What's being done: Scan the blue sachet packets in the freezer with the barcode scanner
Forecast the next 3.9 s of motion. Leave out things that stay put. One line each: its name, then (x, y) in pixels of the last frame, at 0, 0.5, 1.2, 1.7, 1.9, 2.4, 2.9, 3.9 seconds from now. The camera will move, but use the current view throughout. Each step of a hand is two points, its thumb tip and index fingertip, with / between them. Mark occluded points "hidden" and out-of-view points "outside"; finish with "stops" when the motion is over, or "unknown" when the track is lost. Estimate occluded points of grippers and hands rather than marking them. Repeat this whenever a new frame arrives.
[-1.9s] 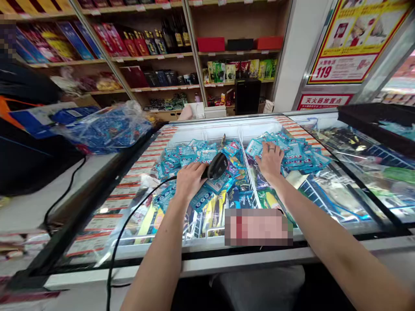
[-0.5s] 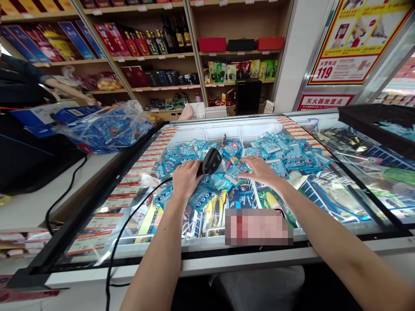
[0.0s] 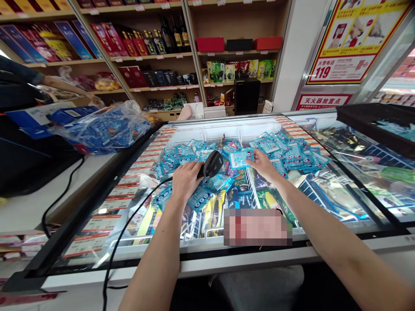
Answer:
black corded barcode scanner: (212, 165) (219, 170) (221, 170) (218, 169) (217, 167) (209, 163) (197, 157) (205, 160)
blue sachet packet: (241, 158) (241, 157) (242, 156) (250, 152) (258, 151) (259, 155) (257, 159) hidden
left hand: (204, 175)/(204, 165) (210, 179)/(212, 169) (211, 179)/(213, 169) (209, 178)/(211, 168) (207, 177)/(209, 166) (202, 173)/(202, 164) (193, 169)/(190, 160) (199, 172)/(198, 161)

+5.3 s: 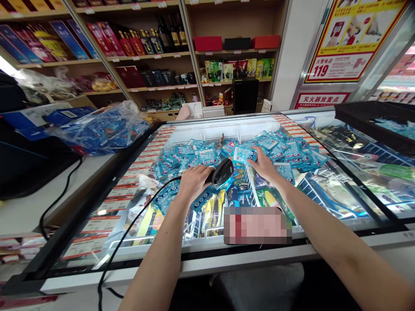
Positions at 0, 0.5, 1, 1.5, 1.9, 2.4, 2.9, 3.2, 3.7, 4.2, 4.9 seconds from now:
black corded barcode scanner: (222, 172) (222, 172) (222, 171) (208, 163) (197, 158) (187, 157) (184, 156) (190, 157) (201, 160) (214, 167) (220, 171)
blue sachet packet: (244, 155) (244, 155) (246, 153) (261, 151) hidden hidden hidden hidden hidden hidden hidden
blue sachet packet: hidden hidden hidden hidden hidden hidden (208, 162) (208, 162) (228, 159) (239, 155) (247, 152)
left hand: (212, 181)/(214, 170) (213, 181)/(215, 170) (212, 180)/(214, 169) (201, 174)/(200, 164) (191, 170)/(189, 161) (184, 169)/(179, 161) (182, 168)/(177, 161) (186, 169)/(182, 160) (195, 172)/(194, 161) (205, 177)/(206, 166) (210, 179)/(213, 169)
right hand: (249, 160)/(251, 150) (249, 160)/(251, 149) (251, 159)/(250, 146) (261, 156)/(259, 149) (258, 156)/(257, 154) (233, 167)/(228, 159) (223, 170)/(221, 168) (225, 167)/(227, 161) (240, 162)/(242, 154) (249, 155)/(249, 149) (254, 152)/(253, 146)

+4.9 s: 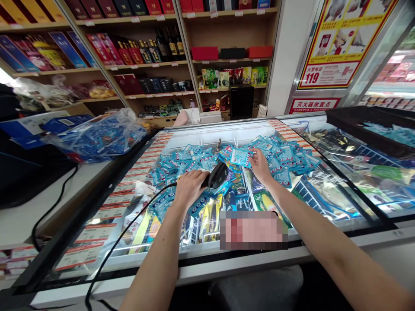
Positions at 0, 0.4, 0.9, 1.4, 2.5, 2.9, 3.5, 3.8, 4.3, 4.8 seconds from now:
black corded barcode scanner: (217, 175) (219, 176) (219, 177) (219, 177) (207, 167) (187, 166) (189, 167) (194, 169) (201, 173) (210, 175)
blue sachet packet: hidden hidden hidden hidden hidden hidden (220, 166) (226, 165) (233, 159) (235, 157)
left hand: (207, 184)/(210, 174) (208, 185)/(211, 175) (208, 186)/(212, 175) (208, 186)/(212, 175) (197, 177)/(199, 167) (180, 177)/(180, 167) (182, 179)/(181, 170) (186, 180)/(186, 170) (193, 183)/(193, 172) (201, 185)/(203, 174)
right hand: (250, 157)/(249, 151) (250, 157)/(249, 151) (250, 157)/(249, 151) (250, 157)/(249, 151) (243, 161)/(243, 160) (237, 167)/(231, 159) (221, 174)/(215, 173) (225, 167)/(228, 157) (236, 161)/(236, 150) (240, 158)/(238, 150)

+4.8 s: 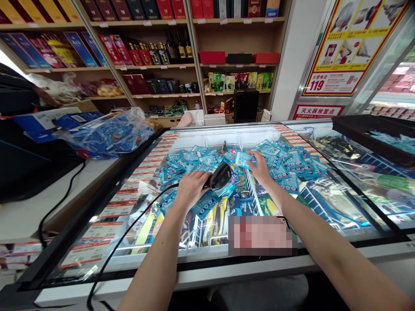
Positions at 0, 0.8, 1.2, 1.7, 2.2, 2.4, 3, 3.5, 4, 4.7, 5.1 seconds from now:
black corded barcode scanner: (220, 176) (222, 177) (220, 175) (205, 171) (197, 167) (194, 166) (196, 168) (198, 168) (202, 170) (213, 174) (216, 175)
blue sachet packet: (244, 159) (244, 159) (245, 159) (246, 160) (254, 159) hidden hidden hidden hidden hidden hidden
blue sachet packet: hidden hidden hidden hidden hidden hidden (227, 171) (230, 171) (229, 167) (237, 154) (237, 160)
left hand: (210, 186)/(212, 175) (212, 186)/(215, 176) (211, 185)/(212, 175) (197, 182)/(198, 172) (190, 179)/(189, 170) (188, 178)/(187, 169) (190, 180)/(188, 170) (192, 180)/(190, 171) (195, 181)/(194, 172) (204, 185)/(205, 174) (208, 186)/(208, 175)
right hand: (249, 161)/(247, 153) (249, 161)/(247, 153) (249, 161)/(247, 151) (242, 164)/(242, 165) (248, 161)/(247, 158) (237, 170)/(232, 162) (234, 172)/(233, 168) (233, 173)/(233, 166) (234, 171)/(235, 158) (246, 161)/(246, 153) (248, 159)/(245, 154)

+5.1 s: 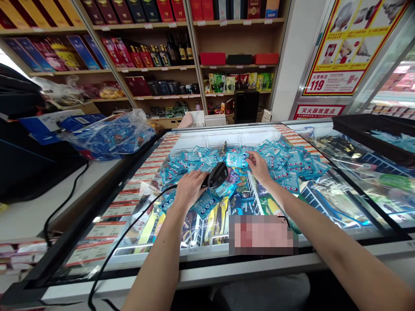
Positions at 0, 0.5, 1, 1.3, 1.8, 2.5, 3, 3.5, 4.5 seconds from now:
black corded barcode scanner: (217, 175) (218, 177) (213, 174) (209, 172) (202, 171) (194, 169) (203, 169) (212, 175) (215, 177)
blue sachet packet: (237, 160) (237, 160) (241, 158) (241, 160) (254, 152) hidden hidden hidden hidden
blue sachet packet: hidden hidden hidden hidden hidden (215, 160) (229, 160) (234, 161) (233, 161)
left hand: (209, 186)/(209, 175) (210, 186)/(211, 177) (205, 185)/(206, 174) (201, 184)/(201, 172) (195, 182)/(195, 172) (186, 180)/(186, 169) (194, 181)/(194, 170) (202, 186)/(204, 174) (206, 186)/(207, 176)
right hand: (248, 159)/(246, 154) (248, 159)/(247, 154) (252, 159)/(249, 153) (240, 166)/(238, 163) (252, 160)/(249, 157) (220, 169)/(217, 164) (233, 164)/(236, 157) (237, 165)/(240, 154) (237, 166)/(238, 154)

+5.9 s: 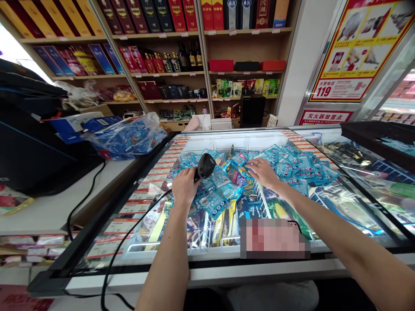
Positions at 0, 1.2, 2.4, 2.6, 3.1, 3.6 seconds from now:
black corded barcode scanner: (205, 167) (211, 170) (234, 176) (234, 176) stops
blue sachet packet: hidden (240, 174) (254, 159) (254, 159) (252, 164) (251, 164)
left hand: (200, 179)/(198, 169) (206, 181)/(204, 172) (226, 186)/(226, 175) (226, 186)/(227, 176) stops
right hand: (250, 171)/(245, 168) (246, 182)/(235, 168) (260, 162)/(262, 163) (259, 163)/(262, 163) (257, 165)/(263, 167) (256, 166)/(262, 167)

